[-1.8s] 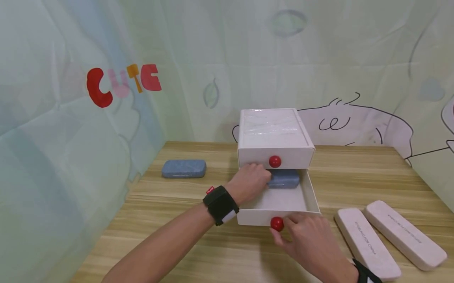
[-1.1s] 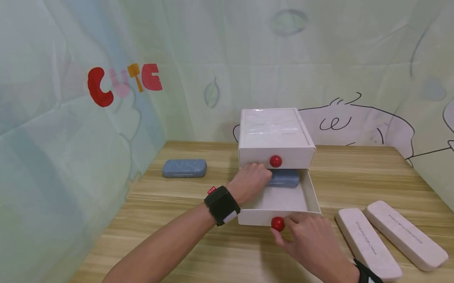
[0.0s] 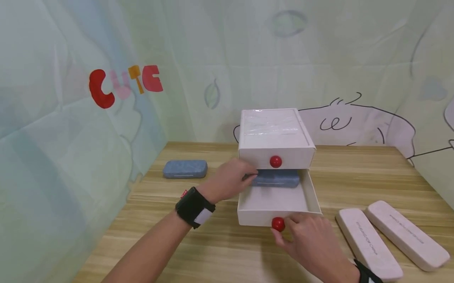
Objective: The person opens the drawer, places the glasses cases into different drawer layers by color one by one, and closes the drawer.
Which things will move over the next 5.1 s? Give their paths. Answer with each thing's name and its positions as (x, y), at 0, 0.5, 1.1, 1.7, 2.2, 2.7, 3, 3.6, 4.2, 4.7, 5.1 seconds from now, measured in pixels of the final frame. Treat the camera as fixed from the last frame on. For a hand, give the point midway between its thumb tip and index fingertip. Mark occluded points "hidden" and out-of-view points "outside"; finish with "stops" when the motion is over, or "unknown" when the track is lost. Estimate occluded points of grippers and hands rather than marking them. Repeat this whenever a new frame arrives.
blue glasses case: (185, 169) (185, 169) (185, 169) (185, 169) (187, 168) (188, 168) (188, 168) (188, 168) (191, 170) (196, 171) (199, 171)
left hand: (247, 178) (219, 162) (181, 170) (182, 175) (180, 169) (182, 168) (182, 167) (183, 168) (185, 169) (190, 170) (193, 171)

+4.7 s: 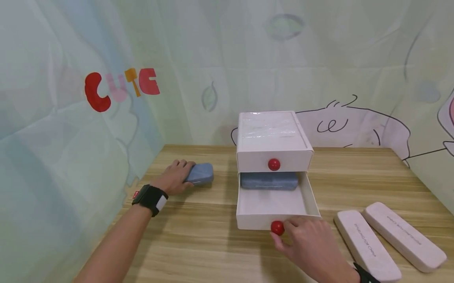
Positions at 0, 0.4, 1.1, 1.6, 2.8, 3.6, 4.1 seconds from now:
blue glasses case: (194, 175) (197, 174) (199, 176) (201, 178) (230, 189) (256, 192) (270, 193)
left hand: (188, 173) (190, 174) (193, 175) (197, 177) (223, 188) (247, 190) (260, 191)

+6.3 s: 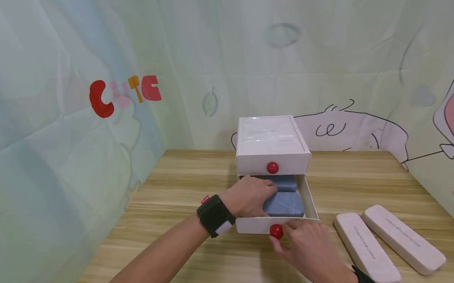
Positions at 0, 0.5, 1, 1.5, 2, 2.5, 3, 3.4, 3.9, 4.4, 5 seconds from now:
blue glasses case: (282, 183) (282, 183) (282, 183) (282, 183) (282, 183) (264, 180) (263, 178) (264, 178) (264, 177) (264, 176) hidden
blue glasses case: (273, 204) (271, 204) (271, 204) (271, 204) (271, 204) (270, 200) (269, 197) (269, 195) (269, 194) (269, 191) (268, 188)
white drawer with red knob: (276, 219) (276, 219) (276, 219) (276, 219) (274, 215) (271, 212) (272, 208) (272, 206) (272, 205) (272, 202) (272, 199)
left hand: (266, 205) (266, 198) (234, 182) (243, 210) (242, 211) (242, 208) (242, 200) (238, 193) (236, 191) stops
right hand: (271, 238) (271, 238) (271, 238) (270, 238) (269, 237) (269, 233) (269, 229) (268, 227) (268, 224) (269, 221) (268, 217)

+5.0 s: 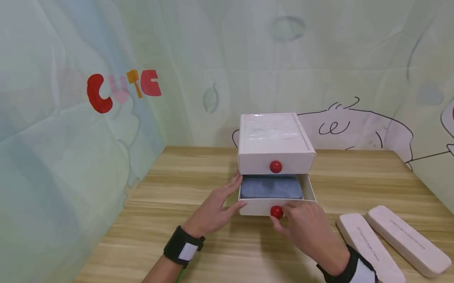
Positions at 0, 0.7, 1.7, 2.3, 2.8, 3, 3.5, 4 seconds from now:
blue glasses case: (271, 188) (271, 185) (270, 182) (270, 180) (270, 178) hidden hidden hidden
white drawer with red knob: (277, 201) (276, 198) (275, 193) (275, 190) (275, 189) (274, 188) stops
left hand: (236, 188) (236, 187) (236, 184) (237, 183) (237, 182) (237, 181) (236, 179) (235, 177)
right hand: (271, 217) (270, 214) (269, 207) (268, 203) (268, 200) (268, 198) (268, 195) (267, 191)

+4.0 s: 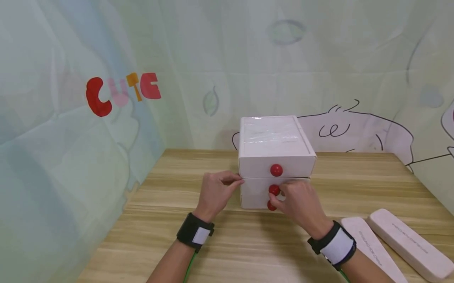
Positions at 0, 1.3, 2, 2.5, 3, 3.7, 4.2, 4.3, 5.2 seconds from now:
left hand: (236, 180) (234, 193) (236, 192) (235, 192) (236, 192) (236, 192) (235, 196) (236, 198) (239, 208)
right hand: (268, 194) (264, 206) (265, 208) (265, 208) (265, 209) (264, 207) (266, 211) (265, 212) (268, 219)

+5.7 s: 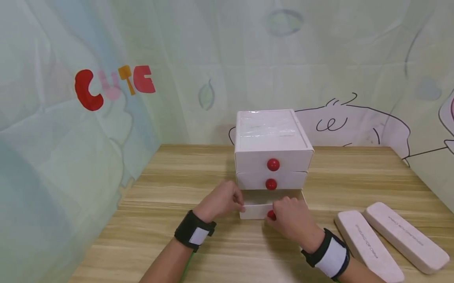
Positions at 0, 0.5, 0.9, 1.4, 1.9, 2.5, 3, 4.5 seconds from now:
white drawer with red knob: (272, 206) (271, 209) (272, 210) (271, 211) (272, 212) (272, 212) (273, 214) (273, 219)
left hand: (235, 209) (235, 214) (234, 217) (235, 218) (234, 221) (237, 219) (237, 219) (237, 225)
right hand: (265, 217) (265, 223) (265, 225) (265, 226) (265, 229) (267, 231) (266, 234) (265, 245)

